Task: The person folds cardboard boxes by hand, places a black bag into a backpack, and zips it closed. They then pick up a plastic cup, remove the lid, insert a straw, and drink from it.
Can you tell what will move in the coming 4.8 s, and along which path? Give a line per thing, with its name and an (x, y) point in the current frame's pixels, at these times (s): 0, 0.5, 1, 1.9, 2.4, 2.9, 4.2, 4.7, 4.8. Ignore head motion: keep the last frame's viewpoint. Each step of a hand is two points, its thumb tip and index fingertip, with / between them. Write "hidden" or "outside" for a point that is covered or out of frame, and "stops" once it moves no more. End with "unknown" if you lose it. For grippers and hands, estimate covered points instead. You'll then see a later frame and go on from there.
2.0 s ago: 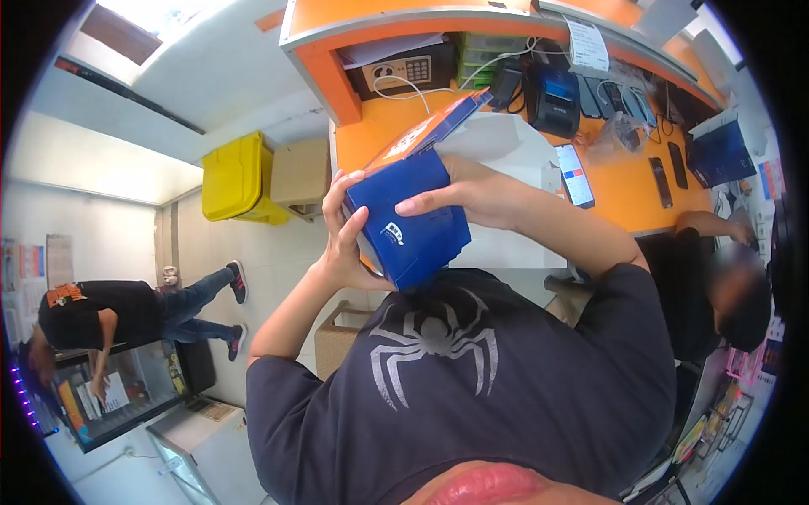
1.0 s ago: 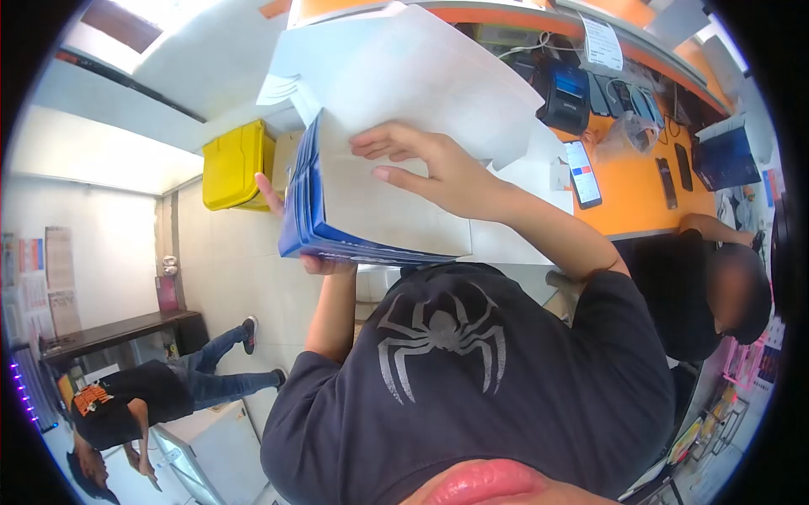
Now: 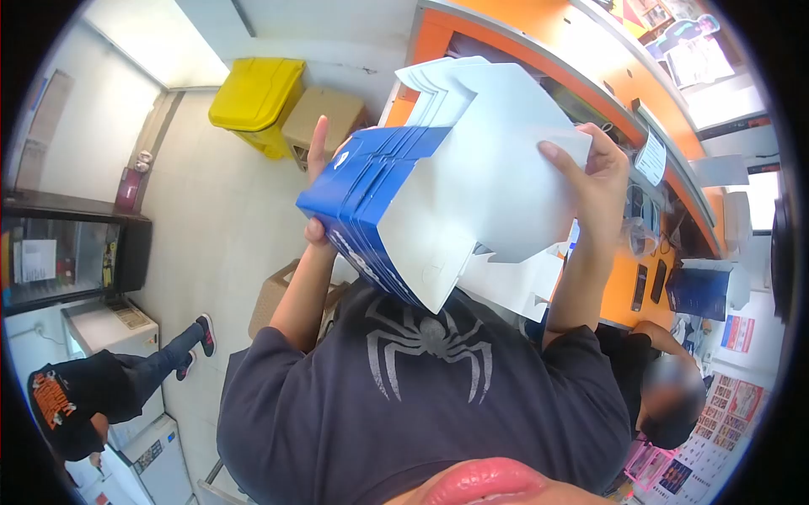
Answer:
stack of blue folded cardboard boxes: (436, 196) (425, 191) (412, 210) (458, 171) (445, 175) (439, 163) (426, 115) stops
left hand: (317, 223)/(323, 118) (307, 184)/(337, 120) (349, 223)/(345, 135) (423, 265)/(391, 145) unknown
right hand: (543, 144)/(555, 143) (528, 121)/(555, 91) (430, 141)/(423, 71) (545, 174)/(524, 204) (493, 162)/(502, 200) (469, 149)/(476, 183) (467, 126)/(467, 127) stops

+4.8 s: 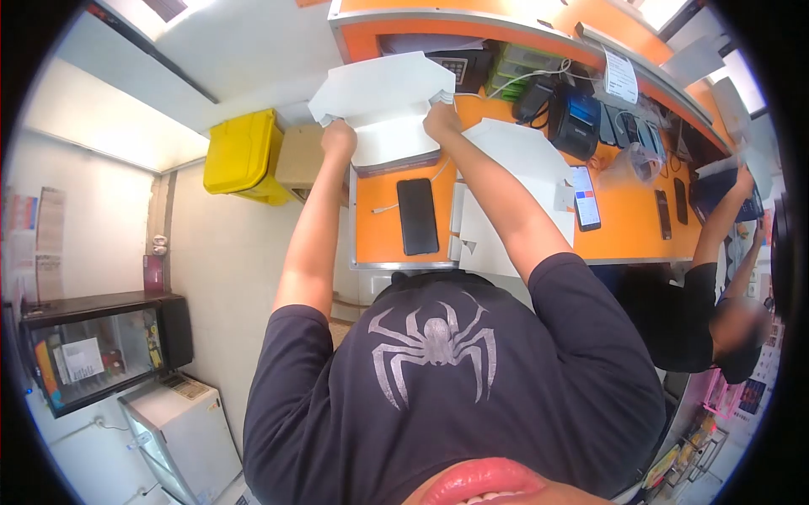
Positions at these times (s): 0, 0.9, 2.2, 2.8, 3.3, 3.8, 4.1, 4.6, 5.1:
left hand: (348, 126)/(345, 129) (353, 129)/(347, 129) (360, 134)/(348, 137) (312, 199)/(314, 195) (476, 329)/(472, 331) (559, 357)/(563, 345) (526, 402)/(541, 389) (506, 339)/(514, 331) (503, 282)/(485, 260)
right hand: (432, 114)/(433, 115) (435, 115)/(435, 116) (444, 126)/(446, 119) (459, 270)/(467, 282) (534, 369)/(535, 354) (535, 389)/(515, 377) (549, 383)/(534, 373) (489, 397)/(486, 394) (510, 377)/(513, 376)

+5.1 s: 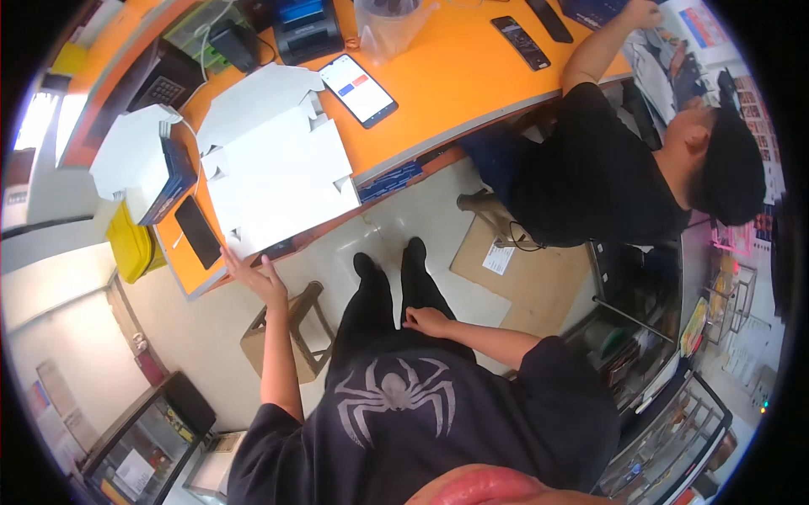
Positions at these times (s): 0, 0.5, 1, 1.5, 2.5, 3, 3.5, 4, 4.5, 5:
black backpack: hidden hidden (426, 121) (420, 130) (371, 166) (363, 152) (354, 161) (356, 162) (360, 152) (367, 154)
left hand: (265, 256)/(229, 249) (257, 254)/(220, 270) (250, 248)/(236, 274) (257, 245)/(243, 260) (329, 177)/(324, 167) (322, 163)/(318, 159) (309, 150)/(311, 148) (323, 162)/(320, 153) (337, 162)/(325, 155) (356, 175)/(352, 173)
right hand: (405, 325)/(411, 320) (416, 188)/(431, 186) (429, 144)/(437, 135) (422, 97)/(426, 95) (391, 146)/(388, 139) (376, 122)/(381, 111) (340, 152)/(337, 133) (331, 138)/(332, 138) (376, 107)/(376, 104) (405, 118)/(401, 118)

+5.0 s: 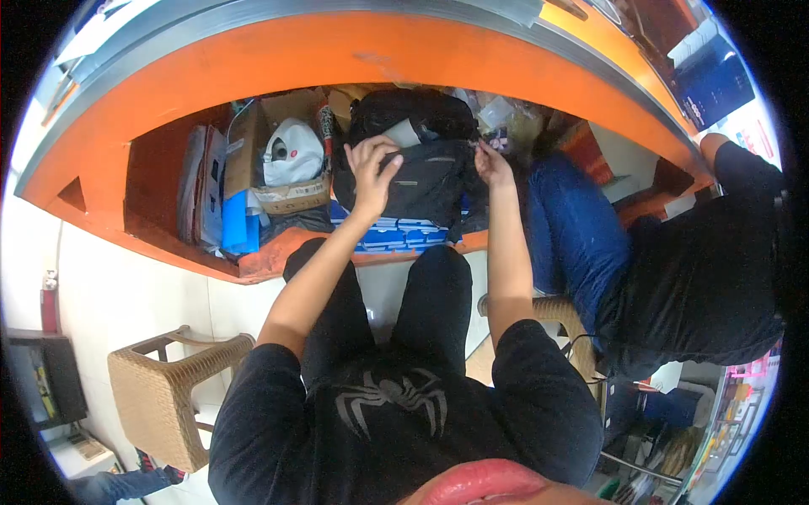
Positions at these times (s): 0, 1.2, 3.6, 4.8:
black backpack: (415, 164) (414, 175) hidden (405, 187)
white tumbler with dark lid: (402, 134) (400, 146) hidden outside
left hand: (402, 160)/(396, 157) (388, 189)/(379, 181) unknown
right hand: (483, 142)/(479, 140) (402, 166)/(416, 136) unknown

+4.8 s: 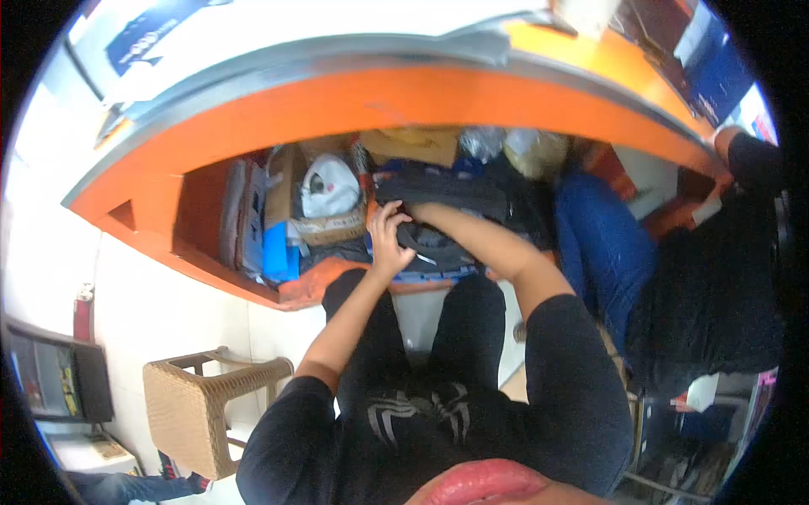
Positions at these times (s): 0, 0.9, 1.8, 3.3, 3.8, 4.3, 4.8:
black backpack: (436, 217) (431, 212) (448, 215) (439, 221) (444, 220) (441, 235) (448, 206)
black plastic bag: hidden hidden (621, 293) hidden hidden hidden outside
left hand: (411, 236)/(403, 219) (435, 203)/(395, 159) (424, 191)/(396, 175) (421, 193)/(395, 180) (404, 201)/(390, 185) (409, 214)/(390, 195) (425, 171)/(388, 152)
right hand: (400, 210)/(399, 205) (440, 163)/(441, 164) (646, 202)/(629, 177) unknown

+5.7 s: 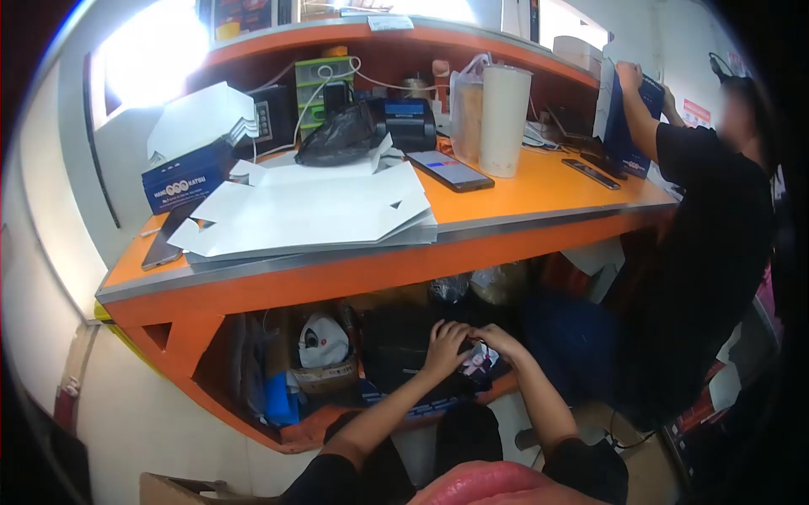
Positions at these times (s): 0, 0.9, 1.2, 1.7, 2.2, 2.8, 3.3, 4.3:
black backpack: (415, 347) (426, 351) (413, 351) (417, 350) (441, 374) (444, 362) (366, 371) (254, 331)
left hand: (468, 349)/(471, 329) (433, 326)/(430, 314) (358, 314)/(358, 310) (355, 326)/(362, 323) (375, 377)/(380, 373) (422, 420)/(426, 409) (375, 427)/(326, 414) (256, 347)/(235, 350)
right hand: (470, 332)/(471, 344) (470, 350)/(474, 346) (456, 353)/(460, 341) (434, 322)/(434, 315) (455, 329)/(452, 318) (467, 332)/(461, 322) (370, 354)/(364, 345) (321, 368)/(320, 359)

